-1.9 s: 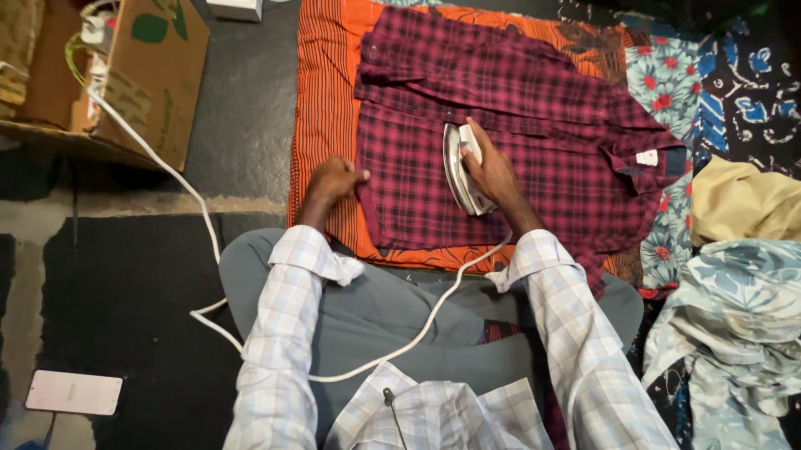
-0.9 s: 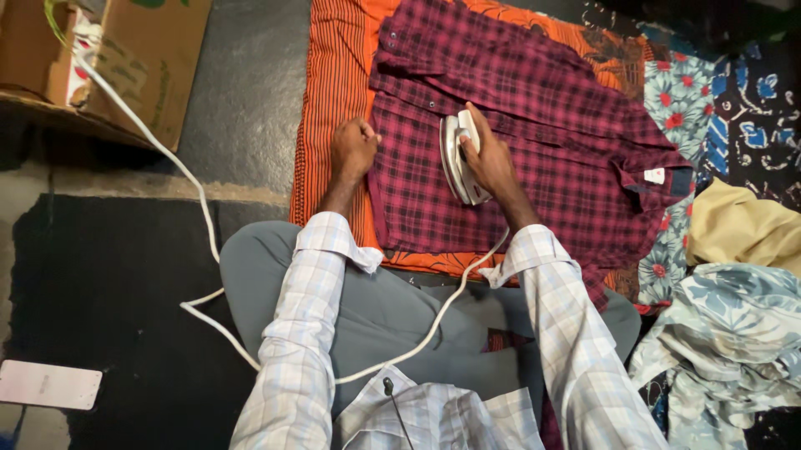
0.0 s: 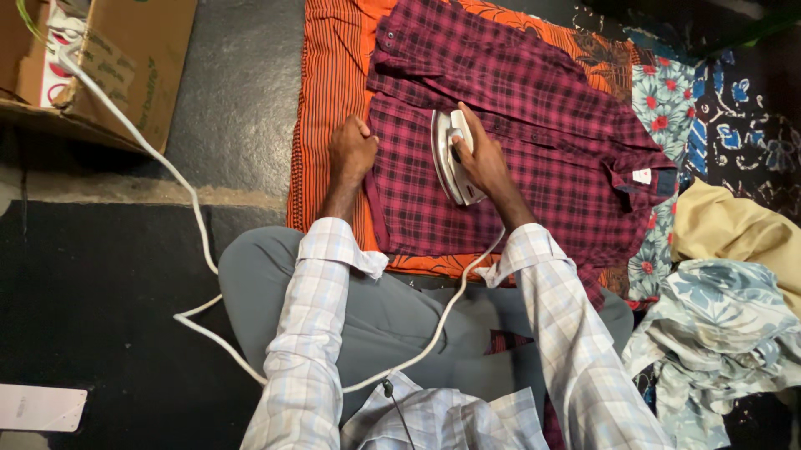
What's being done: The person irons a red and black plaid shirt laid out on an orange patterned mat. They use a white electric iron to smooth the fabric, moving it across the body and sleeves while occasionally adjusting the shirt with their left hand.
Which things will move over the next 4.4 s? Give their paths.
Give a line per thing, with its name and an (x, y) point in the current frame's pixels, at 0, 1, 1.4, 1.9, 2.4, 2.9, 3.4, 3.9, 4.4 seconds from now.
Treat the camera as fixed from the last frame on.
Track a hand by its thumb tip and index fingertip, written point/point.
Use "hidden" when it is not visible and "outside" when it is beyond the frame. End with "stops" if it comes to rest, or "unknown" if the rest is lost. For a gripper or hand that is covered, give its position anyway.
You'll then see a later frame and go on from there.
white electric iron: (454, 156) (433, 146) (459, 177) (533, 199) (540, 189) (542, 208) (547, 204) (579, 199) (568, 200)
red and black plaid shirt: (507, 140) (513, 140) (509, 148) (477, 144) stops
left hand: (375, 137)/(364, 133) (365, 145)/(369, 126) (367, 142)/(373, 125) (442, 178)/(436, 135) (440, 186)/(432, 141) (438, 188)/(430, 143) (435, 186)/(427, 140) stops
right hand: (455, 137)/(465, 103) (434, 123)/(442, 87) (458, 162)/(465, 126) (541, 184)/(566, 159) (551, 168)/(581, 143) (554, 191)/(579, 168) (559, 185)/(582, 162) (599, 179)/(632, 164) (585, 187)/(614, 173)

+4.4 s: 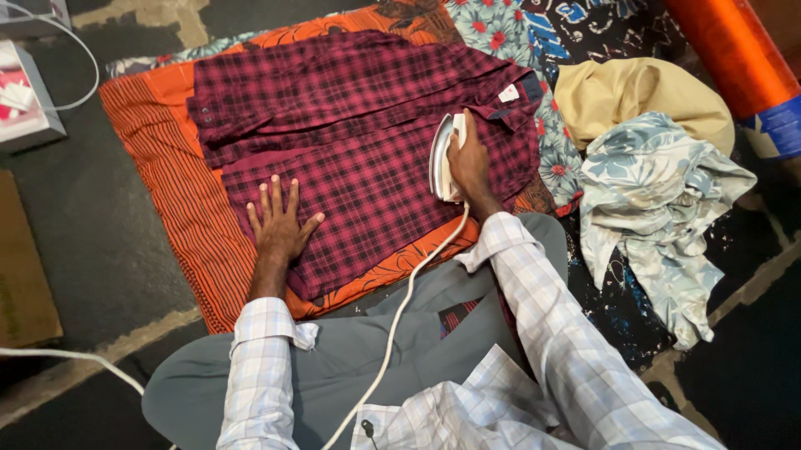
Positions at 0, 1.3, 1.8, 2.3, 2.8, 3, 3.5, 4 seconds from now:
white electric iron: (448, 156) (504, 154) (495, 138) (532, 159) (548, 151) (554, 143) (542, 151) (546, 133)
red and black plaid shirt: (359, 150) (359, 150) (347, 107) stops
left hand: (324, 216)/(294, 181) (496, 173)/(476, 145) (494, 137)/(489, 98) (530, 160)/(535, 133) (548, 148)/(555, 123) (554, 140)/(561, 116) (541, 146)/(546, 122) (548, 130)/(551, 106)
right hand: (453, 137)/(470, 110) (522, 139)/(524, 139) (528, 197)/(540, 187) (542, 177)/(561, 173) (565, 153)/(567, 163) (556, 165)/(567, 159) stops

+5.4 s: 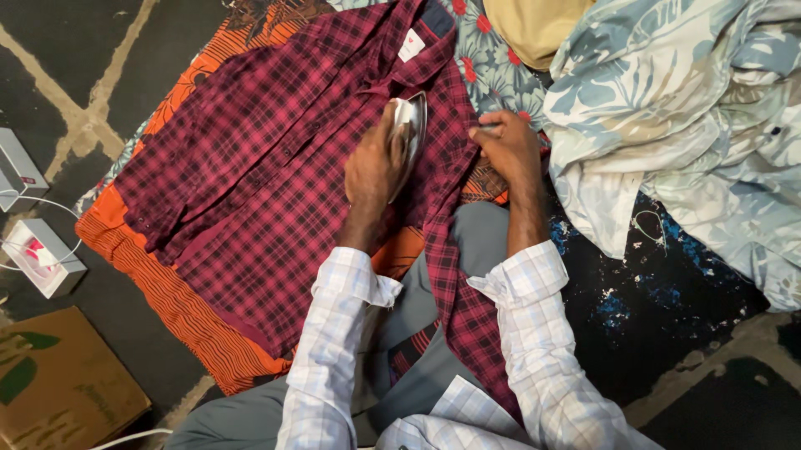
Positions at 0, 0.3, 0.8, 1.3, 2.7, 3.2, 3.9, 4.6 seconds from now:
white electric iron: (404, 138) (403, 137) (405, 134) (401, 141) (371, 134) (370, 127) (369, 111) (364, 112)
red and black plaid shirt: (305, 162) (308, 166) (311, 173) (309, 177) (301, 174) (300, 172) (307, 170) (313, 184)
left hand: (401, 130)/(389, 100) (402, 128)/(390, 99) (404, 129)/(392, 101) (401, 133)/(391, 105) (366, 127)/(351, 102) (364, 123)/(348, 97) (366, 100)/(346, 77) (361, 98)/(344, 73)
right hand: (472, 131)/(482, 123) (474, 106)/(482, 94) (427, 40)/(442, 41) (434, 73)/(419, 62) (406, 73)/(416, 64) (405, 64)/(417, 56) (428, 80)/(421, 50) (426, 125)/(419, 51)

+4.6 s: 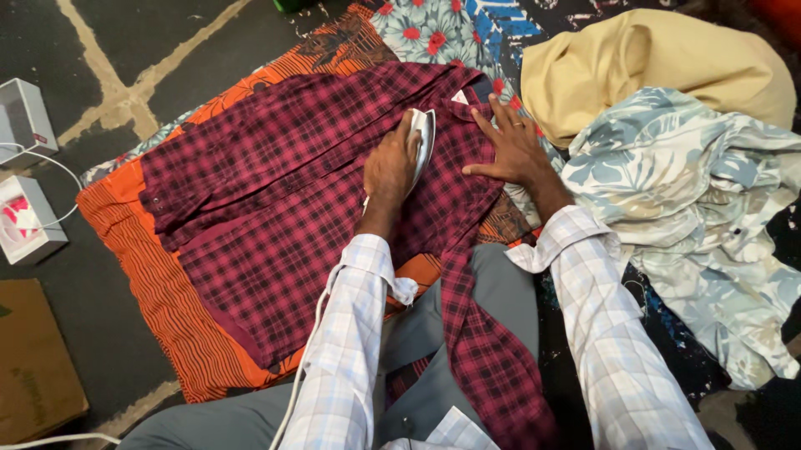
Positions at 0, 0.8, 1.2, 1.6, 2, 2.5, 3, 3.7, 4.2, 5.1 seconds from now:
white electric iron: (416, 148) (399, 175) (402, 175) (415, 184) (421, 196) (428, 201) (441, 196) (431, 211) (433, 208) (463, 182)
red and black plaid shirt: (328, 193) (328, 193) (328, 193) (328, 193) (328, 193) (328, 193) (328, 193) (328, 193) (328, 193) (334, 166)
left hand: (418, 135)/(407, 110) (321, 250)/(297, 218) (332, 259)/(300, 218) (331, 258)/(299, 218) (331, 260)/(302, 220) (298, 333)/(267, 281) (296, 340)/(264, 281) (294, 348)/(262, 283) (294, 345)/(261, 283) (462, 187)/(452, 165)
right hand: (465, 173)/(475, 110) (375, 178)/(392, 173) (378, 170)/(399, 169) (389, 179)/(411, 183) (393, 192)/(411, 199) (398, 192)/(418, 205) (417, 189)/(429, 194) (409, 198)/(430, 211) (407, 197)/(428, 211) (505, 161)/(518, 158)

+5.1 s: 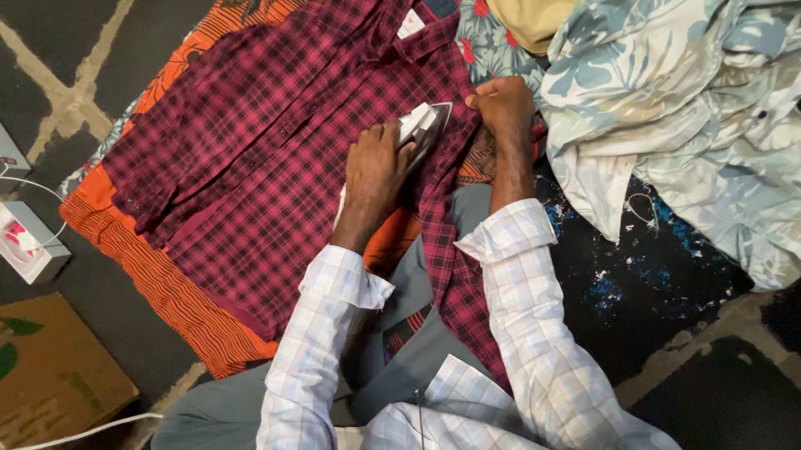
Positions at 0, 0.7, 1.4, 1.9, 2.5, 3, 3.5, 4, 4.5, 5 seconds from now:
white electric iron: (413, 140) (419, 141) (419, 112) (418, 114) (412, 111) (412, 112) (410, 111) (415, 118) (411, 111) (422, 132)
left hand: (412, 146)/(397, 124) (415, 136)/(402, 125) (416, 104)/(402, 93) (419, 102)/(400, 107) (415, 91)/(396, 97) (413, 97)/(393, 104) (412, 94)/(392, 103) (419, 105)/(400, 112) (414, 90)/(395, 96) (427, 121)/(407, 126)

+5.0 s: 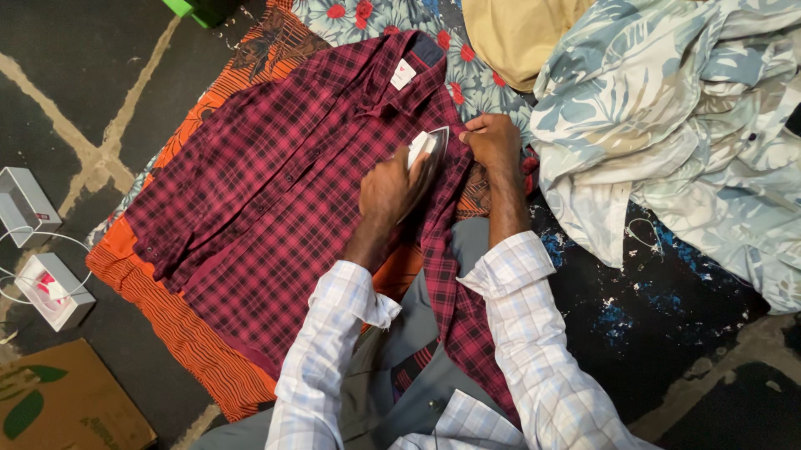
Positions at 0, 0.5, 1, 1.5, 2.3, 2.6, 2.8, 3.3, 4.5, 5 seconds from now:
white electric iron: (421, 165) (414, 146) (414, 148) (420, 161) (414, 148) (415, 175) (410, 168) (408, 155) (409, 171) (398, 180)
red and black plaid shirt: (300, 189) (302, 194) (308, 196) (309, 192) (314, 201) (314, 203) (311, 205) (314, 211) (317, 207) (310, 217)
left hand: (424, 154)/(406, 159) (413, 131)/(395, 139) (415, 139)/(399, 143) (422, 151)/(404, 154) (414, 136)/(398, 143) (415, 164)/(399, 167) (410, 157)/(394, 160) (406, 141)/(387, 145) (396, 161)/(388, 155) (312, 316)/(270, 288)
right hand: (461, 135)/(469, 128) (461, 137)/(468, 130) (462, 138)/(470, 131) (462, 136)/(470, 129) (466, 133)/(472, 126) (464, 134)/(471, 125) (465, 135)/(472, 126) (468, 138)/(474, 132) (466, 129)/(473, 121) (463, 117)/(471, 114)

